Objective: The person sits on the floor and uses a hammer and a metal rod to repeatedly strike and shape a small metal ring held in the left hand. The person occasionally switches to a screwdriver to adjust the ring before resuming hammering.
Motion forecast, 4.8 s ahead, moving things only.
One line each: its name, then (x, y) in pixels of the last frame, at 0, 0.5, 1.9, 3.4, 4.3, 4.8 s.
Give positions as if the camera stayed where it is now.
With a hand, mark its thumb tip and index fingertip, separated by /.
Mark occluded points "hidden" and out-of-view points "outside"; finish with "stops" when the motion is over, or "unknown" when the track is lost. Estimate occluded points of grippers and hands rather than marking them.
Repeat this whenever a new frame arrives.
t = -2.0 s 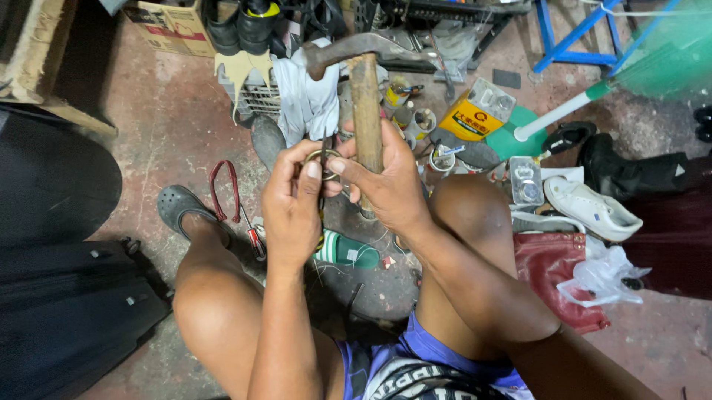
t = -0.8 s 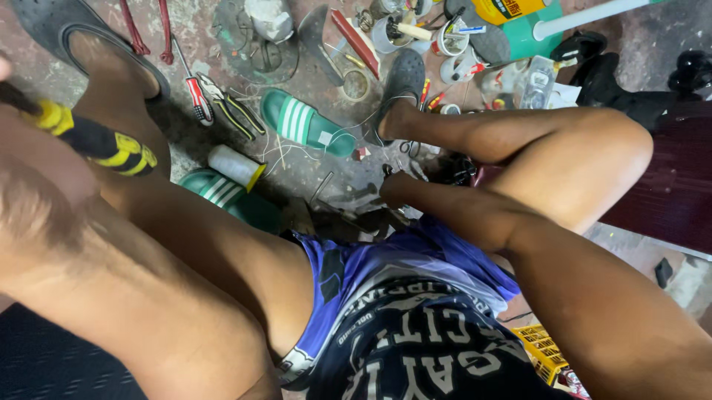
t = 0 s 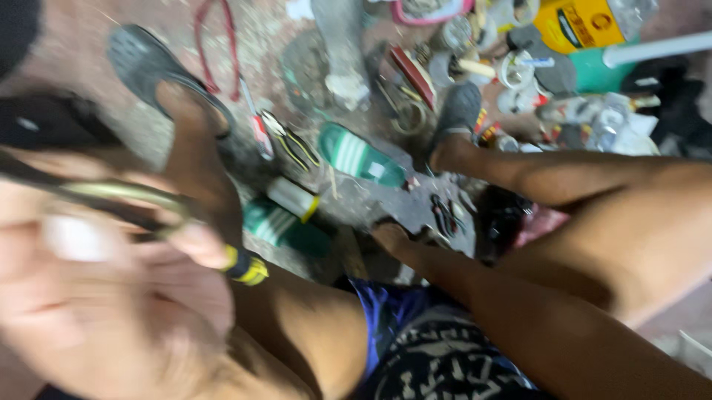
small brass ring: (128, 206) (215, 133) (483, 305) (456, 257) (468, 266) (475, 273)
yellow and black screwdriver: (222, 258) (246, 241) (443, 392) (462, 239) (476, 246) (493, 259)
slim tack hammer with curved bar head: hidden (360, 230) (552, 267) (561, 308) (545, 288) (527, 289)
left hand: (95, 229)/(115, 212) (206, 135)/(195, 92) (484, 310)/(482, 290) (461, 260)/(462, 242) (470, 267)/(472, 251) (487, 277)/(483, 264)
right hand: (371, 246)/(370, 238) (359, 233)/(354, 218) (527, 276)/(530, 251) (521, 306)/(529, 291) (488, 284)/(511, 259) (481, 267)/(494, 256)

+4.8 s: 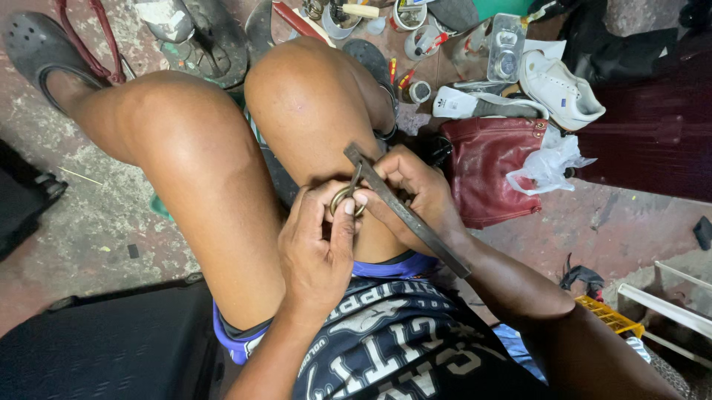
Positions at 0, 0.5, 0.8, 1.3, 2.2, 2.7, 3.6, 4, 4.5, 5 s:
small brass ring: (348, 202) (354, 201) (357, 207) (359, 194) (428, 180) (329, 188) (168, 25) (193, 29) (190, 31) (199, 29)
yellow and black screwdriver: (355, 181) (338, 261) (337, 269) (347, 282) (305, 232) (259, 238) (52, 2) (115, 9) (121, 6) (141, 17)
slim tack hammer with curved bar head: (409, 211) (415, 206) (415, 204) (412, 245) (459, 201) (454, 206) outside outside outside outside
left hand: (350, 200)/(348, 189) (322, 202)/(360, 199) (333, 209)/(357, 202) (354, 208)/(361, 216) (385, 218)/(380, 177) (312, 196)/(316, 194) (149, 12)/(155, 9) (178, 22)/(177, 18) (170, 20)/(161, 20) (183, 28)/(167, 21)
right hand: (361, 197)/(371, 184) (369, 194)/(377, 184) (372, 192)/(377, 181) (365, 225)/(394, 209) (469, 168)/(461, 152) (486, 159)/(427, 165) outside outside outside/(221, 6) outside

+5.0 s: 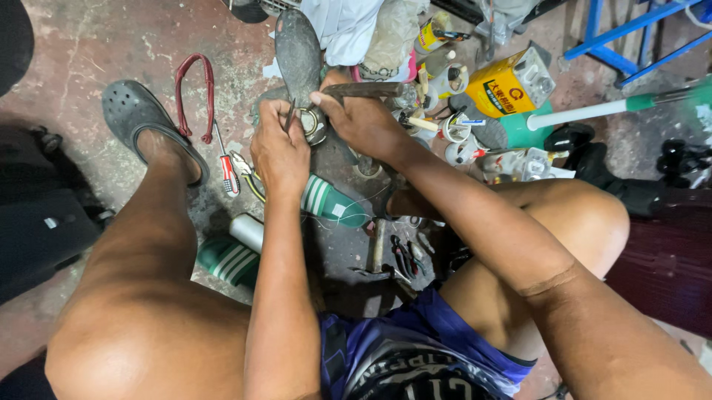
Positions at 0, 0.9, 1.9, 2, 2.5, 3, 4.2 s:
small brass ring: (307, 120) hidden hidden hidden hidden (201, 94) (303, 108)
yellow and black screwdriver: (289, 117) (295, 185) (275, 249) stops
slim tack hammer with curved bar head: (358, 92) (353, 101) (479, 183) (491, 192) (503, 205) (493, 180) (357, 99)
left hand: (294, 117)/(285, 111) (241, 96)/(261, 96) (303, 215)/(300, 224) (286, 187)/(283, 197) (238, 93)/(229, 87) (199, 75)/(201, 79) (317, 117)/(291, 93)
right hand: (315, 96)/(326, 100) (305, 85)/(321, 83) (440, 185)/(438, 199) (451, 193)/(450, 210) (381, 169)/(378, 166) (439, 175)/(431, 165) (318, 88)/(328, 89)

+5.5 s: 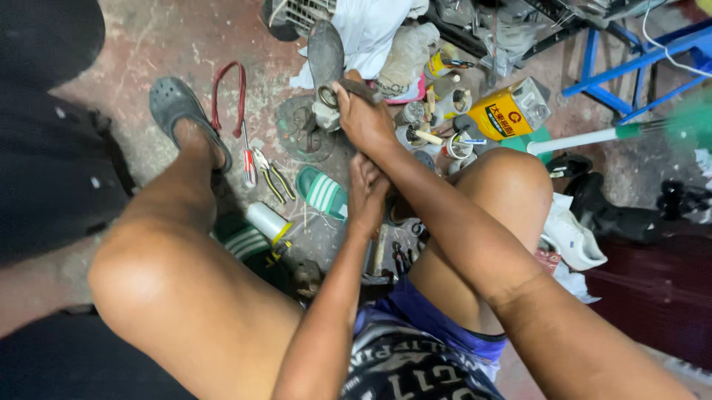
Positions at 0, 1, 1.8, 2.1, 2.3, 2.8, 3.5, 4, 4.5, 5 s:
cobbler's hammer with thick wooden handle: (377, 258) (377, 258) hidden hidden hidden (496, 167) (433, 111) (412, 116) (445, 156) (474, 177)
slim tack hammer with curved bar head: (360, 94) (352, 129) (359, 148) (354, 131) (352, 125) (351, 117) (353, 114) (350, 118) (352, 125) (354, 125)
left hand: (389, 166)/(374, 143) (378, 140)/(367, 134) (374, 163)/(367, 164) (378, 157)/(367, 155) (377, 156)/(368, 155) (373, 151)/(369, 153) (374, 148)/(369, 149) (371, 149)/(365, 149) (374, 155)/(366, 155) (374, 158)/(366, 153)
right hand: (324, 66)/(335, 65) (380, 137)/(390, 127) (361, 251)/(358, 246) (369, 267)/(362, 259) (388, 259)/(381, 244) (479, 195)/(484, 183) (411, 138)/(426, 111) (410, 151)/(417, 136) (415, 175)/(415, 170) (436, 199)/(431, 191)

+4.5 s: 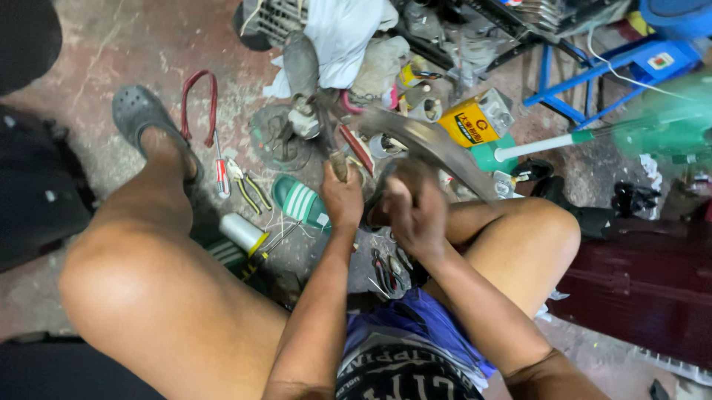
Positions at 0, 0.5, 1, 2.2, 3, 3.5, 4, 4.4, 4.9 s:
cobbler's hammer with thick wooden handle: (421, 161) (449, 180) (438, 150) (469, 118) (369, 88) (364, 83) (364, 59) (340, 56) (342, 58)
small brass ring: (304, 107) (304, 107) (304, 107) (370, 122) (349, 121) (340, 118) (335, 102) (318, 98) (318, 95)
slim tack hammer with curved bar head: (328, 133) (330, 134) (336, 132) (320, 106) (294, 117) (284, 121) (270, 106) (262, 107) (226, 120)
left hand: (351, 163)/(343, 163) (351, 165)/(343, 161) (354, 163)/(342, 163) (279, 135)/(271, 113) (258, 134)/(254, 111) (262, 141)/(240, 118) (248, 121)/(222, 95) (291, 130)/(262, 88) (329, 97)/(316, 77)
right hand: (392, 181)/(392, 176) (414, 203)/(409, 196) (414, 177)/(416, 160) (441, 143)/(444, 127) (350, 126)/(365, 94) (344, 117)/(358, 93) (337, 100)/(356, 73) (322, 98)/(338, 76) (329, 93)/(341, 69)

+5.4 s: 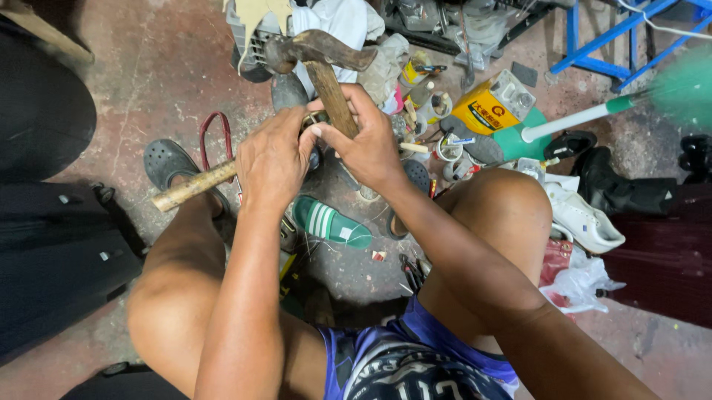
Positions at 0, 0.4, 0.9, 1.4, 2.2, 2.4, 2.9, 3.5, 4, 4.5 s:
cobbler's hammer with thick wooden handle: (328, 87) (369, 114) (347, 114) (360, 89) (363, 106) (358, 112) (368, 103) (370, 105) (346, 107) (330, 120)
small brass ring: (313, 120) (310, 120) (306, 117) (302, 114) (306, 114) (307, 119) (306, 115) (308, 128) (340, 152) (322, 164)
slim tack hammer with curved bar head: (226, 172) (231, 176) (230, 178) (228, 180) (231, 179) (230, 178) (228, 178) (229, 191) (245, 196) (236, 220)
left hand: (319, 128)/(303, 113) (321, 126)/(301, 118) (316, 121)/(295, 118) (312, 120)/(291, 117) (316, 120)/(295, 119) (317, 122)/(295, 120) (315, 123)/(295, 119) (307, 137)/(302, 115) (327, 161)/(333, 127) (323, 173)/(322, 137)
right hand: (317, 127)/(325, 96) (373, 153)/(378, 123) (358, 150)/(364, 121) (359, 135)/(366, 109) (362, 143)/(365, 115) (366, 147)/(370, 120) (362, 141)/(370, 114) (357, 141)/(366, 124) (338, 116)/(330, 120) (324, 128)/(316, 128)

